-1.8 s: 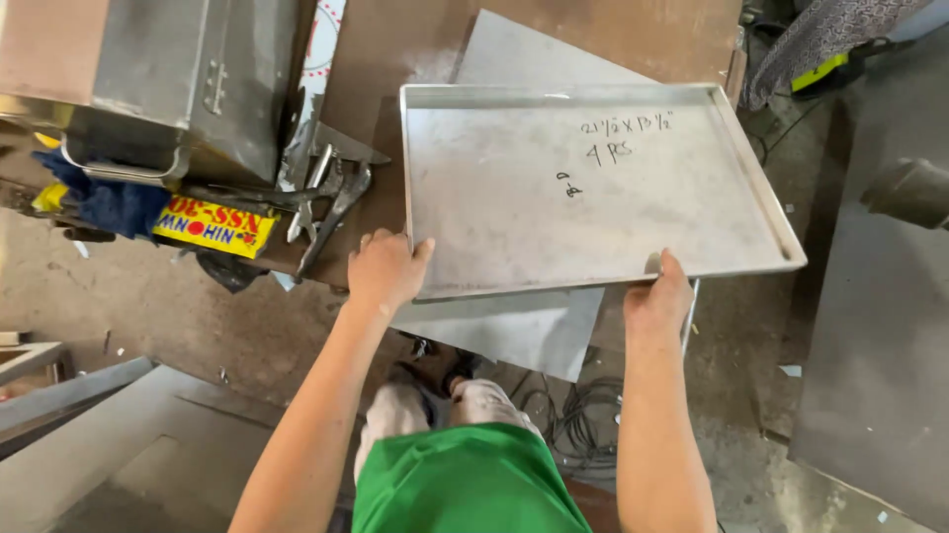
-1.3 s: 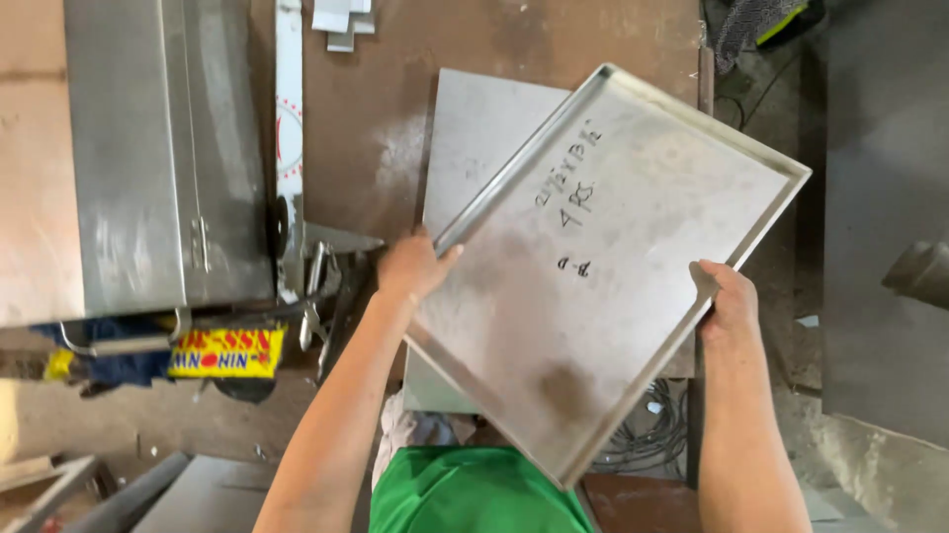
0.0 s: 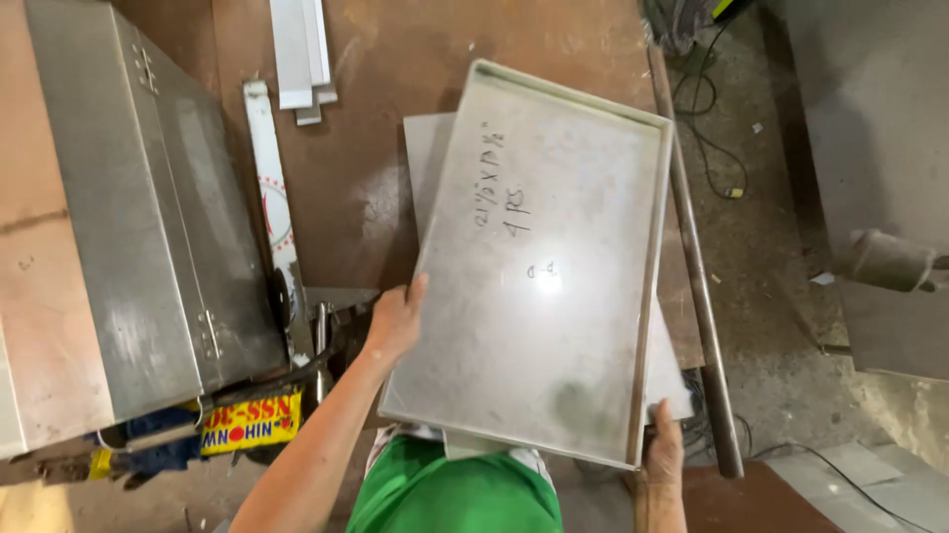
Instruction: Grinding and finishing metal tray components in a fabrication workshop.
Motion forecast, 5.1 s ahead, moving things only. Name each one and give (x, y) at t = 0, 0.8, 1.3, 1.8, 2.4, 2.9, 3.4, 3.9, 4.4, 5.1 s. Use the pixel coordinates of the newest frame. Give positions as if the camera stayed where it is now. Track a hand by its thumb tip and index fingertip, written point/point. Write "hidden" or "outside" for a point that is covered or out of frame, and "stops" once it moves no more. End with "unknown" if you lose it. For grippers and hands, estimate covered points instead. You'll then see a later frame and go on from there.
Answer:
steel tray with handwritten measurements: (537, 264) (486, 222) (519, 202) (512, 204) (512, 204) (512, 204) hidden hidden hidden hidden
plain steel panel: (664, 363) (761, 58) outside outside outside hidden hidden hidden hidden hidden
left hand: (423, 280)/(415, 310) (405, 274)/(399, 298) (431, 264)/(416, 299) (430, 265)/(419, 300) (445, 247)/(426, 266) (760, 441)/(748, 430) (700, 424)/(680, 411) outside outside outside
right hand: (661, 398)/(643, 389) (879, 186)/(872, 171) (631, 16)/(620, 14) (584, 5)/(558, 22) (649, 389)/(629, 389) (726, 510)/(707, 506) outside outside outside outside

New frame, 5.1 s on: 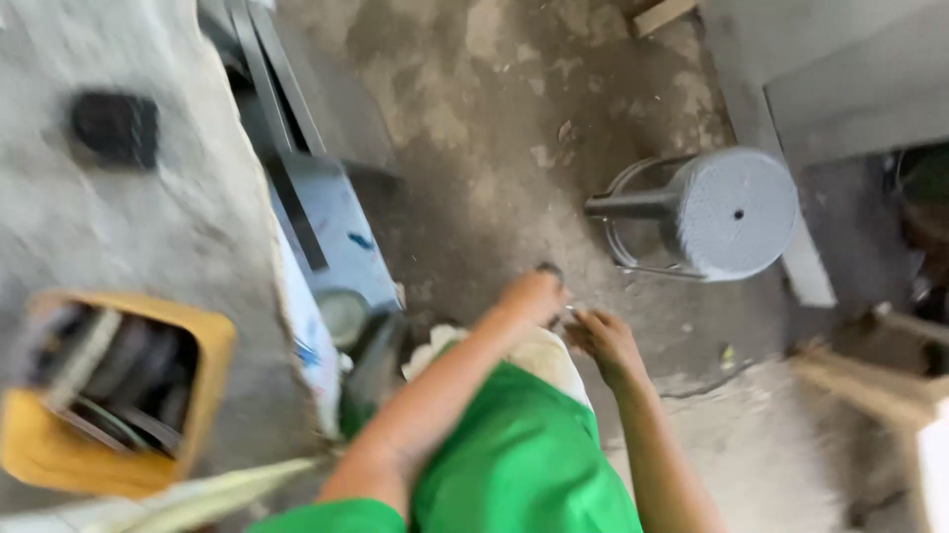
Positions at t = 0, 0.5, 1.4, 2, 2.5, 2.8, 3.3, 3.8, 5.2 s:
plain steel panel: hidden hidden outside outside outside outside outside (570, 86) outside
left hand: (564, 289)/(548, 291) (419, 201)/(412, 218) outside outside outside outside outside/(640, 6) (663, 116)/(677, 101) outside
right hand: (581, 309)/(569, 311) (523, 85)/(523, 102) outside outside outside outside outside (489, 24)/(486, 5) outside

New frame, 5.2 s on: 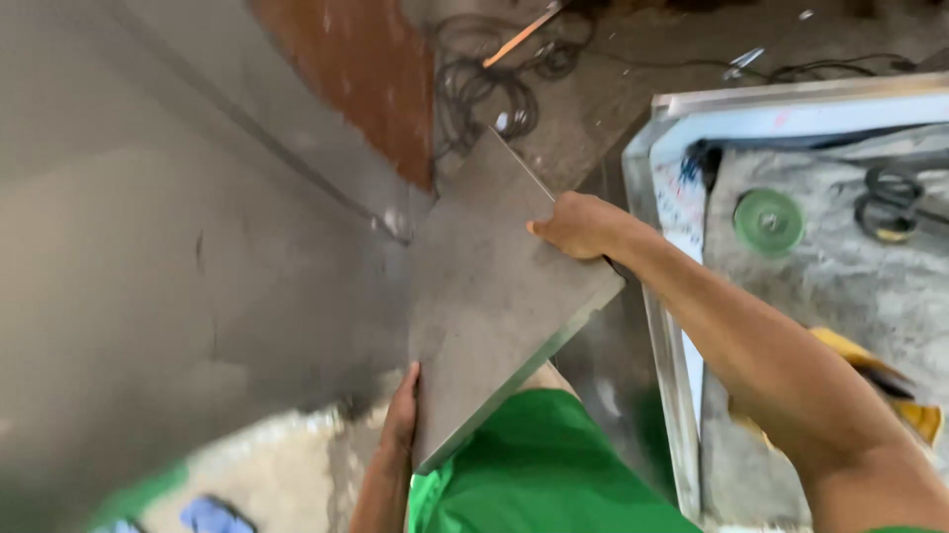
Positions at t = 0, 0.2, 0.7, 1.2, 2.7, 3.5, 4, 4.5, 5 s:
plain steel panel: (489, 293) (502, 175) (550, 38) outside outside hidden hidden hidden hidden
left hand: (415, 367)/(438, 366) (413, 250)/(442, 260) (448, 62)/(453, 95) outside outside outside outside (671, 136)/(673, 160) (566, 310)/(571, 324)
right hand: (529, 229)/(572, 239) (560, 109)/(605, 140) outside/(656, 31) outside/(795, 31) outside outside (606, 2)/(592, 28) (482, 93)/(473, 111) (402, 286)/(402, 305)

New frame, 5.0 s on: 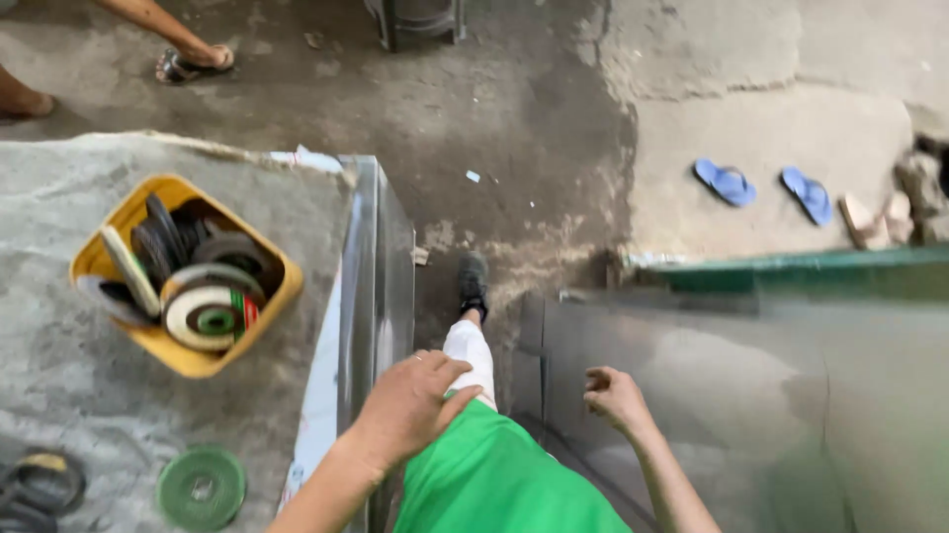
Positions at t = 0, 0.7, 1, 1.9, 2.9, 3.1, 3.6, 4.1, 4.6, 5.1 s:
left hand: (477, 393)/(467, 374) (435, 22)/(423, 36) outside/(344, 10) outside/(113, 20) unknown
right hand: (589, 395)/(587, 373) (516, 98)/(507, 97) outside outside outside outside outside/(12, 134) (27, 129)/(26, 137) (12, 217)/outside (11, 250)/outside

